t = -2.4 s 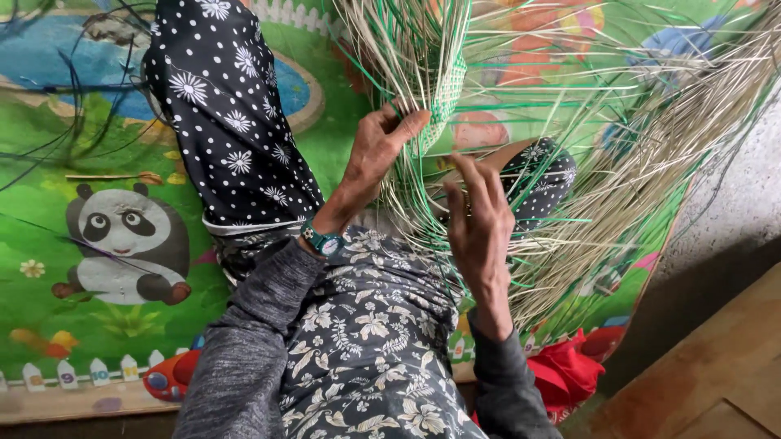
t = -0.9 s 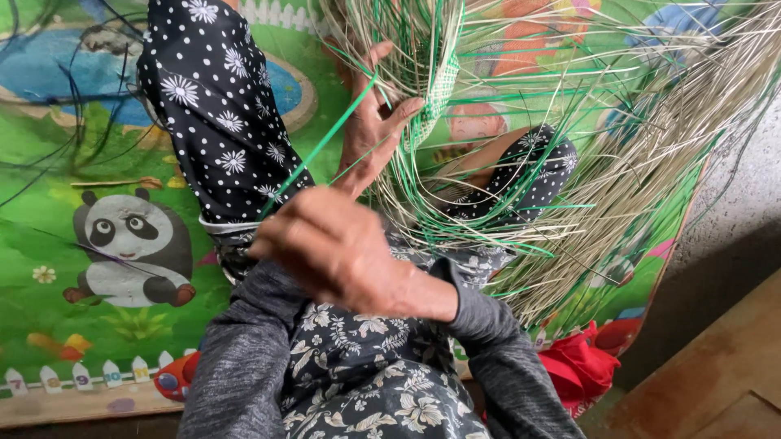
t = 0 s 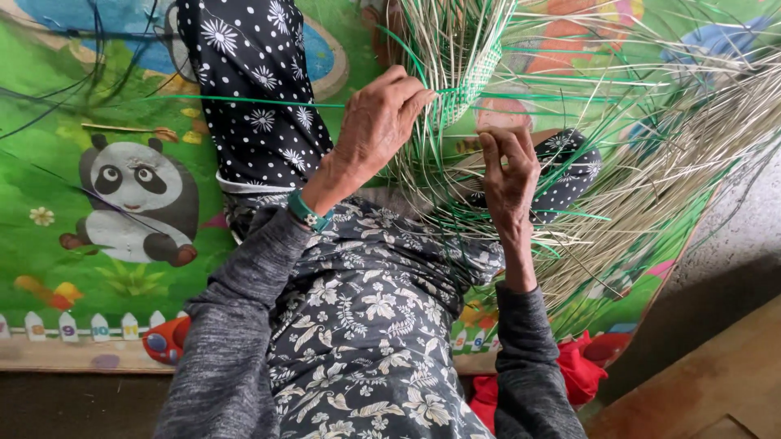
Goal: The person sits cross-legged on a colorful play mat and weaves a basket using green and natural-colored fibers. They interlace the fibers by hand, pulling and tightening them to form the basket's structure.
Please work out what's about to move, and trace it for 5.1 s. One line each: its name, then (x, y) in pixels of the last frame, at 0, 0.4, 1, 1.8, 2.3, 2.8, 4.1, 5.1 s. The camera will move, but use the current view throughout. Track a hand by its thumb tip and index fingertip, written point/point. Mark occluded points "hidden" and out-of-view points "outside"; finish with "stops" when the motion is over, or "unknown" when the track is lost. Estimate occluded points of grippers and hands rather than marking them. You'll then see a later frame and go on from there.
partly woven green and natural fiber basket: (456, 71) (460, 66) (457, 60) (459, 51) (464, 70) (474, 43) (445, 69) (452, 84)
left hand: (431, 95)/(413, 107) (428, 97)/(427, 103) (433, 99)/(428, 100) (425, 95)/(425, 99) (437, 94)/(427, 101) (442, 91)/(438, 90) (412, 91)/(409, 92) (421, 124)/(419, 128)
right hand: (486, 135)/(483, 135) (444, 134)/(458, 100) (447, 95)/(443, 88) (432, 100)/(432, 85) (551, 83)/(532, 96) (483, 98)/(517, 71) (425, 84)/(437, 89) (433, 123)/(430, 121)

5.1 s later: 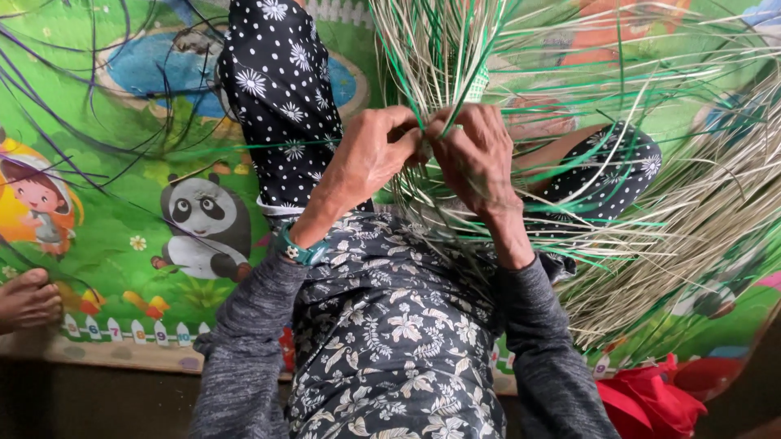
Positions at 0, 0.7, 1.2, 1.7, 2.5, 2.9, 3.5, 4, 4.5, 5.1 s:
left hand: (423, 134)/(424, 138) (429, 141)/(426, 143) (413, 134)/(416, 134) (408, 130)/(414, 133) (399, 128)/(403, 136) (420, 144)/(414, 142) (414, 132)/(413, 140) (418, 153)/(423, 134) (414, 150)/(423, 141) (408, 143)/(421, 146)
right hand: (431, 132)/(427, 131) (439, 133)/(434, 128) (428, 117)/(428, 113) (426, 145)/(414, 140) (431, 145)/(415, 137) (425, 126)/(428, 120) (434, 147)/(436, 134) (434, 128)/(430, 119) (437, 133)/(433, 128) (428, 155)/(424, 155)

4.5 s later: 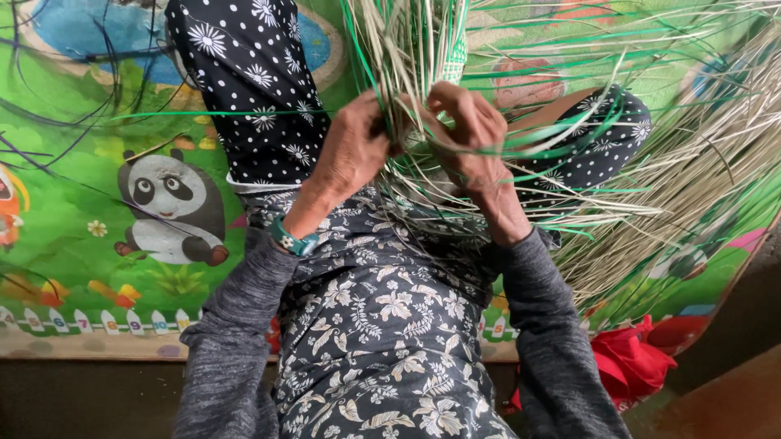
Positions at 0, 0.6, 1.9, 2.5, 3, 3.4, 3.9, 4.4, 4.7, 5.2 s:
partly woven green and natural fiber basket: (427, 68) (423, 75) (423, 67) (423, 67) (419, 72) (417, 71) (417, 72) (415, 56) (414, 49) (416, 45)
left hand: (396, 125)/(406, 116) (390, 118)/(403, 121) (421, 110)/(422, 104) (425, 112)/(418, 107) (414, 47)/(407, 55) unknown
right hand: (422, 107)/(417, 101) (412, 132)/(408, 132) (426, 87)/(422, 81) (381, 151)/(421, 90) (445, 113)/(426, 147) (454, 109)/(437, 140) (435, 129)/(418, 135) (450, 104)/(445, 98) (412, 110)/(405, 85) (415, 108)/(411, 91)

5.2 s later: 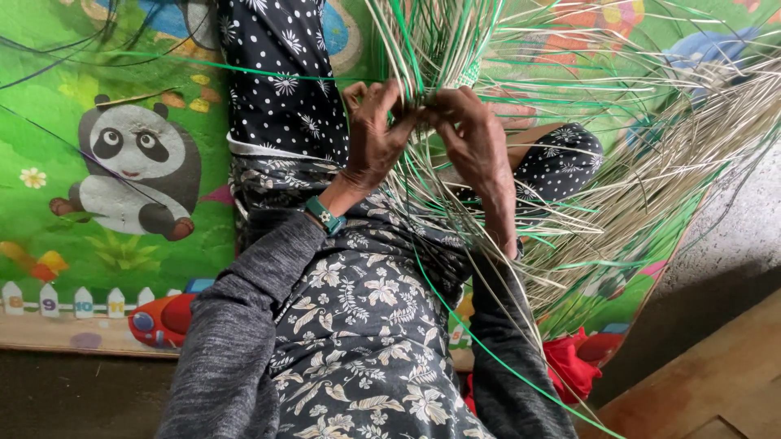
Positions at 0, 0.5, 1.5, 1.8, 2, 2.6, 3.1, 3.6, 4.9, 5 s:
partly woven green and natural fiber basket: (439, 61) (437, 60) (439, 75) (441, 75) (441, 75) (443, 76) (441, 76) (439, 82) (451, 69) (455, 66)
left hand: (432, 111)/(413, 104) (424, 109)/(407, 110) (427, 99)/(388, 36) (395, 120)/(361, 70) (416, 134)/(414, 118) (412, 105)/(390, 108) (405, 105)/(401, 115) (411, 106)/(409, 115) (405, 119)/(405, 118) (405, 122)/(408, 121)
right hand: (427, 116)/(425, 100) (432, 110)/(422, 100) (367, 209)/(344, 198) (458, 114)/(457, 117) (456, 115)/(450, 136) (442, 118)/(435, 132) (445, 119)/(448, 120) (438, 122)/(434, 101) (426, 102)/(423, 97) (428, 107)/(424, 102)

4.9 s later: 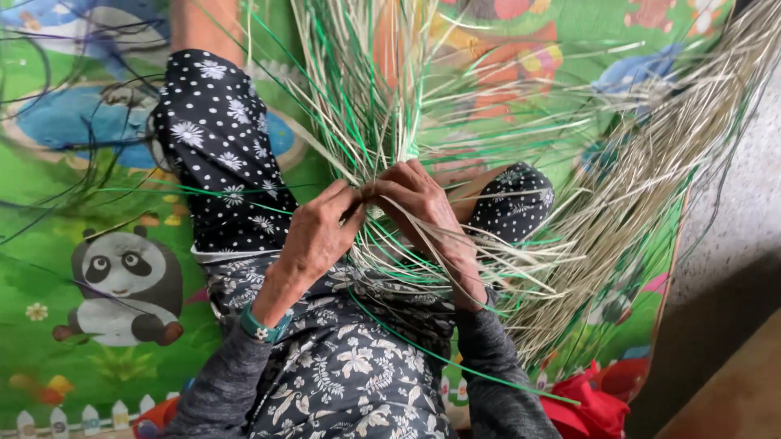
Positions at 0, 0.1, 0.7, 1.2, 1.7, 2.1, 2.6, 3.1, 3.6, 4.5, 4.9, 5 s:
partly woven green and natural fiber basket: (386, 168) (389, 165) (387, 184) (391, 181) (388, 179) (387, 173) (382, 174) (385, 173) stops
left hand: (364, 208)/(364, 207) (364, 211)/(367, 209) (370, 220)/(366, 220) (366, 220)/(367, 219) (360, 218)/(362, 206) (361, 215)/(366, 210) (363, 213)/(361, 214) (364, 224)/(368, 218) (368, 218)/(368, 217) (366, 215)/(369, 206) (377, 222)/(377, 211) (376, 221)/(379, 207)
right hand: (372, 198)/(368, 195) (375, 201)/(371, 197) (379, 217)/(375, 216) (376, 222)/(363, 216) (371, 218)/(369, 212) (373, 210)/(369, 199) (370, 226)/(368, 222) (369, 215)/(371, 206) (377, 228)/(373, 220) (374, 215)/(380, 213) (378, 204)/(383, 192) (378, 206)/(381, 194)

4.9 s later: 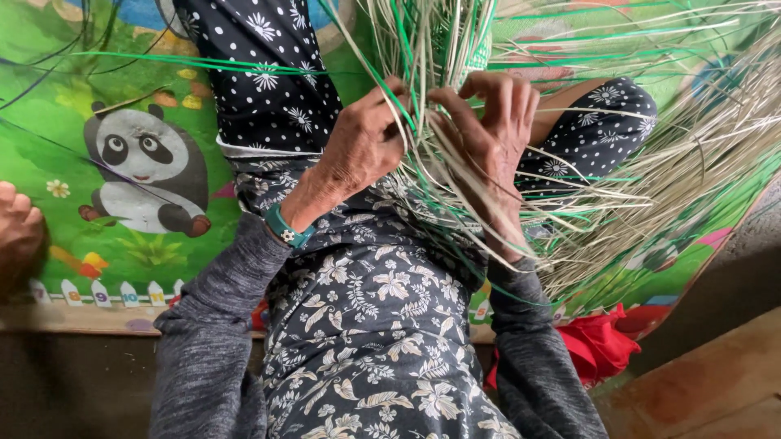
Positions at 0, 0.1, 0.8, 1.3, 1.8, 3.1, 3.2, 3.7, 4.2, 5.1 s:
partly woven green and natural fiber basket: (451, 61) (451, 62) (452, 53) (453, 54) (454, 59) (468, 71) (468, 65) (462, 68) (458, 79) (450, 64)
left hand: (419, 130)/(421, 115) (419, 128)/(425, 111) (420, 130)/(426, 108) (419, 117)/(421, 113) (419, 116)/(427, 113) (440, 101)/(433, 105) (432, 111)/(425, 99) (454, 83)/(446, 73) outside (432, 88)/(433, 82)
right hand: (427, 106)/(437, 91) (427, 110)/(433, 93) (437, 93)/(439, 91) (437, 95)/(439, 93) (433, 134)/(438, 118) (395, 186)/(469, 109) (402, 155)/(489, 98) (440, 140)/(432, 146) (470, 129)/(439, 140) outside

